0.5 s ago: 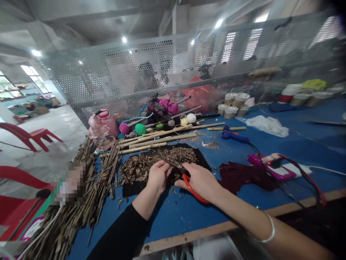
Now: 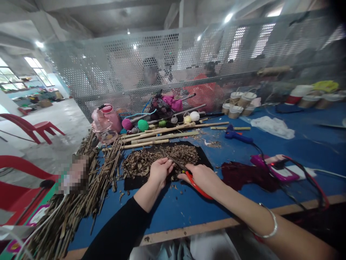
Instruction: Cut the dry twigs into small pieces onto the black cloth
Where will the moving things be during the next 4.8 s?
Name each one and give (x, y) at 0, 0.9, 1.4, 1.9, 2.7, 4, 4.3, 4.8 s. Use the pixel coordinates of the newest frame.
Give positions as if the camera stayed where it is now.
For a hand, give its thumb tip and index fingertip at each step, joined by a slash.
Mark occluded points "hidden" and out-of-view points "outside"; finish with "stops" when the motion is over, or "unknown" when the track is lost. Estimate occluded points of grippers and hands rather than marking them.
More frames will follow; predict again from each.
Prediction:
scissors with red and yellow handles: (189, 174) (209, 172) (209, 171) (209, 171) (215, 169) (182, 167) (180, 168) (181, 170)
left hand: (174, 161)/(170, 160) (158, 167)/(160, 163) (166, 168)/(167, 168) (161, 162)/(163, 161) (171, 167)/(174, 170) (166, 156)/(159, 152) (169, 157)/(160, 155) (169, 156)/(158, 158)
right hand: (179, 173)/(188, 175) (207, 175)/(212, 173) unknown

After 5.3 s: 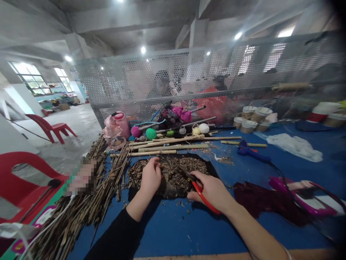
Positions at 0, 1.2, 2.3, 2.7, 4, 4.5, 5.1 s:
scissors with red and yellow handles: (195, 183) (191, 184) (190, 183) (191, 184) (208, 165) (209, 162) (218, 156)
left hand: (160, 167)/(161, 160) (179, 168)/(173, 167) (175, 169)/(168, 165) (177, 170)/(170, 165) (172, 162)/(174, 160) (176, 160)/(178, 163) (180, 190)/(172, 169)
right hand: (188, 192)/(189, 178) (184, 196)/(184, 173) (183, 196)/(186, 174) (183, 194)/(184, 175) (217, 156)/(197, 166) (213, 158)/(199, 164) (211, 153)/(212, 160)

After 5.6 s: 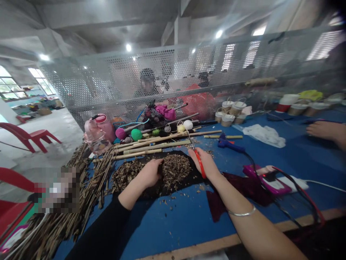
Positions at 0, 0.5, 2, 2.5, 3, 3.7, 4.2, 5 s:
scissors with red and yellow handles: (196, 152) (194, 153) (176, 182) (177, 178) (175, 180) (175, 180) (174, 180) (183, 169)
left hand: (158, 175)/(163, 159) (154, 166)/(160, 161) (166, 171)/(164, 174) (160, 167)/(159, 167) unknown
right hand: (189, 150)/(192, 155) (187, 152)/(189, 154) (168, 190)/(172, 176) (167, 190)/(173, 170) (167, 190)/(171, 171) (167, 188)/(173, 170) (168, 183)/(172, 170) (175, 157)/(177, 177)

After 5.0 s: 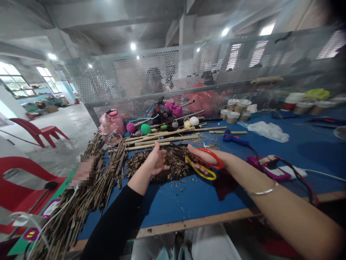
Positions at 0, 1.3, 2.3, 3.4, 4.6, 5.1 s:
scissors with red and yellow handles: (194, 156) (190, 150) (204, 142) hidden (199, 146) (201, 143)
left hand: (158, 141)/(171, 150) (157, 155)/(159, 154) (176, 171)/(170, 164) (183, 182)/(186, 179) (167, 164)/(169, 155) (169, 151)/(173, 145)
right hand: (187, 145)/(187, 164) (185, 154)/(183, 148) (199, 141)/(196, 140) unknown

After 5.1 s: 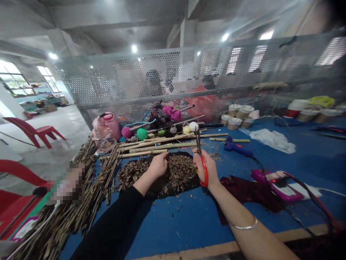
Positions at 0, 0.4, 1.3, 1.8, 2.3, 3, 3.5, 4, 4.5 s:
left hand: (165, 160)/(170, 154) (181, 185)/(174, 158) (187, 181)/(177, 156) (167, 176)/(168, 168) (168, 182)/(167, 163) (143, 166)/(140, 157) (144, 164)/(136, 165) (136, 157)/(135, 161) (143, 157)/(140, 161)

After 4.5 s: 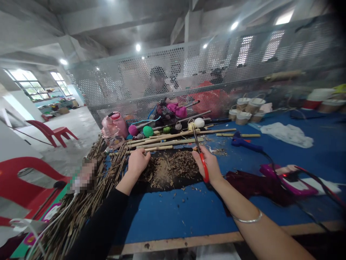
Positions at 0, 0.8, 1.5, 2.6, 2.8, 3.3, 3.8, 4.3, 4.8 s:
scissors with red and yellow handles: (200, 152) (192, 159) (170, 157) (169, 154) (168, 156) (170, 156) (168, 160) (178, 155) (181, 156)
handful of dry twig bits: (145, 152) (157, 153) (157, 156) (159, 156) (160, 158) (163, 157) (161, 159) (170, 157) (171, 157)
left hand: (149, 152)/(147, 157) (161, 147)/(157, 149) (156, 147)/(152, 144) (152, 148)/(156, 149) (160, 150)/(158, 145) (160, 153)/(163, 153) (165, 153)/(162, 154) (171, 165)/(173, 153) (171, 161)/(172, 152)
right hand: (193, 152)/(193, 150) (185, 158)/(187, 152) (162, 164)/(164, 159) (161, 162)/(162, 155) (163, 163)/(161, 153) (168, 159)/(166, 150) (170, 165)/(163, 152) (171, 161)/(171, 150) (175, 162)/(176, 151)

